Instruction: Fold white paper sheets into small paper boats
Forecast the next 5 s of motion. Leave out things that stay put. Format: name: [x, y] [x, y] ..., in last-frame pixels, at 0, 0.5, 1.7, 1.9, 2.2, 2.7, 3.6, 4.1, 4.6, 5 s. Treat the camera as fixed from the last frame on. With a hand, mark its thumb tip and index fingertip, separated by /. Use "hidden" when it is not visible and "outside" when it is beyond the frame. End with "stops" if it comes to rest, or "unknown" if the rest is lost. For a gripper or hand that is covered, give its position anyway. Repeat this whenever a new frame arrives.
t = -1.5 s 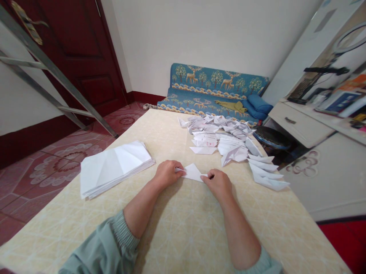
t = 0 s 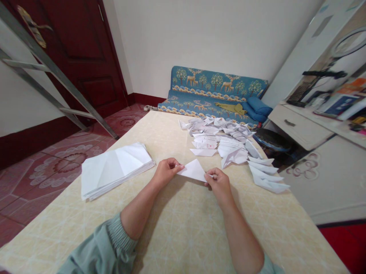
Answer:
folded white paper sheet: [194, 170] [195, 168] [192, 164] [195, 165] [193, 164] [197, 164] [199, 163] [205, 166] [196, 165] [194, 167]
left hand: [184, 167]/[179, 169] [186, 165]/[180, 158] [192, 167]/[188, 179] [195, 170]/[191, 183] [193, 169]/[190, 179] [184, 161]/[188, 175] [187, 163]/[192, 179] [196, 171]/[198, 185] [185, 162]/[186, 174] [189, 165]/[186, 167]
right hand: [205, 175]/[208, 176] [205, 172]/[211, 171] [194, 173]/[193, 178] [196, 172]/[194, 179] [204, 169]/[202, 174] [213, 168]/[205, 173] [205, 169]/[203, 173] [206, 169]/[206, 177] [209, 169]/[208, 175] [200, 175]/[201, 179]

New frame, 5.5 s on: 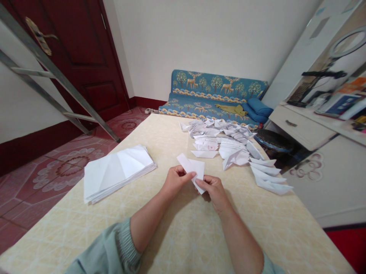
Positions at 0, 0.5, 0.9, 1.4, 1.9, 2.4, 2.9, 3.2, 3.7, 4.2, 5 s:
folded white paper sheet: [195, 169] [194, 171] [201, 164] stops
left hand: [195, 172]/[194, 175] [186, 164]/[184, 172] [186, 164]/[187, 167] [185, 170]/[188, 164] [182, 171]/[185, 161] [183, 170]/[180, 172] [183, 170]/[180, 172] [183, 170]/[180, 172] [182, 170]/[180, 171] [180, 169]/[178, 170] [179, 169]/[177, 169]
right hand: [196, 180]/[196, 186] [199, 178]/[201, 186] [203, 174]/[204, 180] [202, 173]/[203, 180] [203, 173]/[204, 180] [202, 173]/[204, 180] [203, 174]/[204, 180] [202, 174]/[204, 181] [202, 173]/[204, 181] [202, 174]/[203, 180] [202, 173]/[202, 178]

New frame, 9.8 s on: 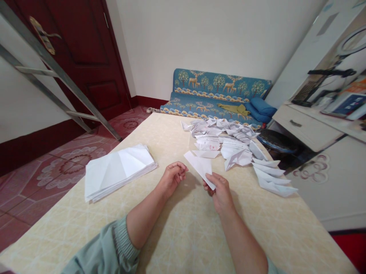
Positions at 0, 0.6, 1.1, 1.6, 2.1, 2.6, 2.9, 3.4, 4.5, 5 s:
folded white paper sheet: [201, 166] [195, 169] [194, 170] [201, 168] [203, 168] [193, 168] [194, 165] [193, 166] [193, 186] [197, 181]
left hand: [185, 169]/[185, 169] [195, 174]/[195, 177] [193, 171]/[190, 177] [199, 173]/[197, 182] [191, 167]/[194, 180] [176, 158]/[180, 166] [182, 161]/[185, 154] [190, 168]/[189, 156] [188, 182]/[195, 175] [193, 178]/[197, 167]
right hand: [206, 174]/[205, 177] [200, 178]/[198, 181] [201, 177]/[200, 180] [200, 175]/[203, 183] [212, 170]/[209, 175] [202, 177]/[198, 181] [205, 174]/[199, 178] [203, 175]/[197, 179] [201, 181]/[198, 175] [205, 183]/[201, 181]

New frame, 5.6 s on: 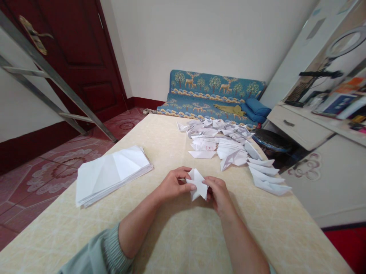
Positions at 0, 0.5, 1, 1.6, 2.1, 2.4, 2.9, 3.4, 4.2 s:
folded white paper sheet: [197, 185] [194, 181] [196, 180] [196, 182] [196, 180] [195, 180] [193, 170] [194, 165] [188, 169]
left hand: [196, 188]/[193, 187] [192, 175]/[189, 183] [195, 182]/[196, 175] [190, 179]/[192, 180] [192, 184]/[197, 183] [192, 184]/[196, 184] [193, 180]/[194, 173] [188, 170]/[189, 162] [180, 163]/[187, 161]
right hand: [202, 181]/[202, 186] [202, 176]/[199, 172] [203, 176]/[200, 176] [200, 177]/[200, 180] [200, 178]/[200, 181] [201, 180]/[198, 179] [200, 180]/[194, 179] [201, 182]/[193, 181] [196, 185]/[187, 186]

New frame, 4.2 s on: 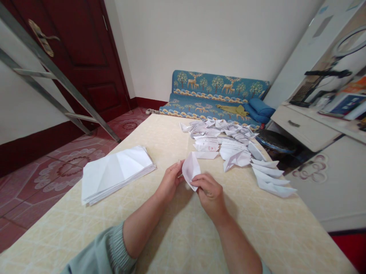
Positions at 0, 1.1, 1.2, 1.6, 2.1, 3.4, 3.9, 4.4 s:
folded white paper sheet: [191, 170] [195, 192] [196, 192] [195, 195] [196, 201] [197, 201] [199, 198] [198, 202]
left hand: [184, 163]/[190, 162] [194, 175]/[195, 178] [193, 175]/[195, 177] [192, 177]/[192, 180] [194, 180]/[193, 184] [198, 182]/[198, 186] [198, 180]/[198, 183] [198, 184]/[198, 185]
right hand: [199, 185]/[190, 186] [201, 181]/[198, 178] [202, 180]/[198, 180] [201, 181]/[195, 182] [199, 182]/[197, 184] [201, 180]/[201, 184] [200, 180]/[201, 181] [197, 186]/[200, 181]

